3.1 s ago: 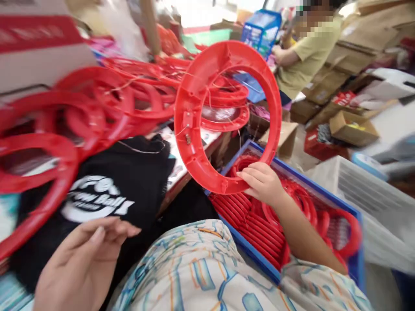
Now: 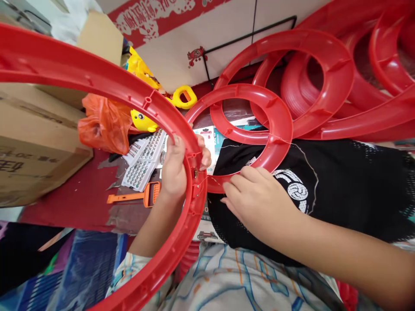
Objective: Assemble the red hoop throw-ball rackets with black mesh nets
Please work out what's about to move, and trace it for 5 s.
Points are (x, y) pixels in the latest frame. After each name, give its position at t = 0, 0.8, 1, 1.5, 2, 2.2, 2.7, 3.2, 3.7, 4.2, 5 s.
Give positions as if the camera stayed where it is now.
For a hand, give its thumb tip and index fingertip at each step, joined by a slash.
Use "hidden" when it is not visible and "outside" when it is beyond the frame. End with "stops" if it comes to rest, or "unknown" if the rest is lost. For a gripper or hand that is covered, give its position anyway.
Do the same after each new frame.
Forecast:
red plastic hoop half: (196, 168) (194, 169) (199, 171) (210, 176) (217, 144) (223, 148) (227, 153) (228, 150) (230, 137) (237, 136) (238, 136)
thin LED light wire: (303, 154) (311, 137) (309, 139) (310, 136) (315, 132) (315, 131) (324, 134) (327, 133) (327, 99) (325, 87) (320, 66)
left hand: (185, 130)/(193, 139) (180, 128)/(192, 142) (184, 127)/(198, 141) (189, 136)/(206, 143) (223, 153)/(231, 159) (224, 157)/(233, 149) (241, 187)/(232, 151) (236, 190)/(240, 159) (234, 195)/(238, 156) (243, 194)/(247, 170) (238, 178)/(242, 144)
right hand: (225, 198)/(232, 197) (238, 178)/(233, 180) (226, 183)/(225, 181) (233, 174)/(230, 175) (237, 172)/(232, 182) (236, 171)/(229, 177) (233, 168)/(236, 169) (244, 174)/(234, 178) (245, 169)/(228, 169) (247, 167)/(233, 165) (262, 166)/(253, 165)

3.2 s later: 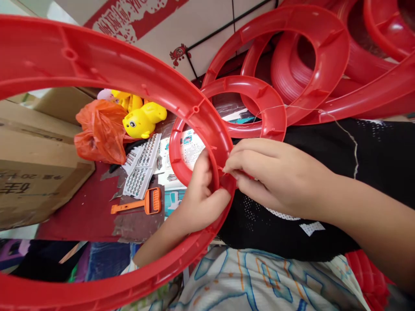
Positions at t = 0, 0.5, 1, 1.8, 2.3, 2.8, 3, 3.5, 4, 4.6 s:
red plastic hoop half: (218, 145) (219, 131) (223, 128) (225, 129) (234, 122) (239, 121) (238, 121) (231, 138) (229, 135) (231, 130)
thin LED light wire: (321, 111) (316, 71) (311, 57) (300, 31) (304, 66) (276, 91) hidden hidden hidden hidden
left hand: (231, 187)/(230, 153) (231, 192)/(230, 150) (238, 191)/(238, 165) (233, 174)/(232, 137) (232, 180)/(241, 150) (236, 190)/(248, 144) (238, 189)/(248, 140) (256, 186)/(248, 166) (247, 180)/(244, 160) (264, 168)/(246, 140)
right hand: (235, 169)/(226, 175) (235, 163)/(220, 165) (236, 161)/(221, 160) (251, 157)/(244, 158) (252, 150)/(246, 154) (252, 151)/(242, 151) (250, 146)/(243, 153) (245, 156)/(243, 161) (239, 161)/(244, 154) (237, 133)/(231, 137)

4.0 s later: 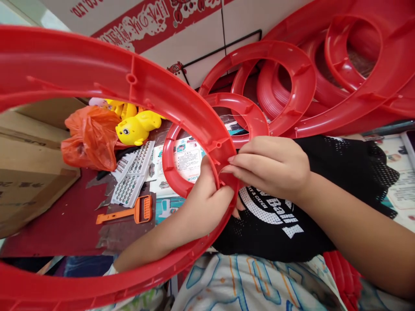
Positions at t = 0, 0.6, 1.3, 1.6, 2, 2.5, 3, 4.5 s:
red plastic hoop half: (218, 147) (219, 143) (218, 151) (217, 149) (221, 147) (221, 150) (222, 146) (231, 145)
left hand: (234, 187)/(231, 169) (247, 177)/(232, 152) (231, 192)/(230, 166) (230, 189)/(231, 164) (234, 188)/(225, 160) (235, 192)/(235, 162) (237, 181)/(231, 162) (246, 206)/(244, 167)
right hand: (226, 171)/(231, 163) (225, 146)/(220, 149) (233, 158)/(229, 159) (240, 161)/(231, 162) (240, 157)/(229, 162) (240, 157)/(229, 161) (234, 162)/(236, 164) (248, 168)/(239, 172)

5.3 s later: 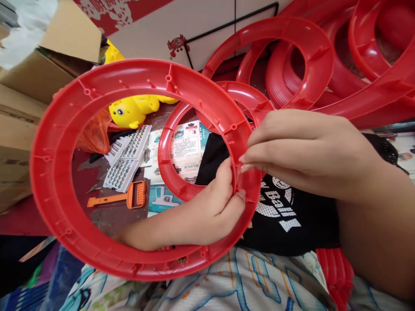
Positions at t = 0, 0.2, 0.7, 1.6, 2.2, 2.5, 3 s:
red plastic hoop half: (236, 138) (239, 136) (241, 139) (236, 147) (237, 151) (235, 152) (238, 155)
left hand: (247, 187)/(261, 158) (252, 198)/(262, 170) (262, 208)/(270, 172) (251, 199)/(247, 153) (260, 233)/(256, 188) (258, 197)/(244, 181) (253, 221)/(249, 198)
right hand: (255, 151)/(247, 161) (253, 156)/(246, 164) (255, 158)/(255, 172) (251, 160)/(253, 168) (246, 170)/(251, 178) (241, 168)/(251, 174) (248, 171)/(254, 178)

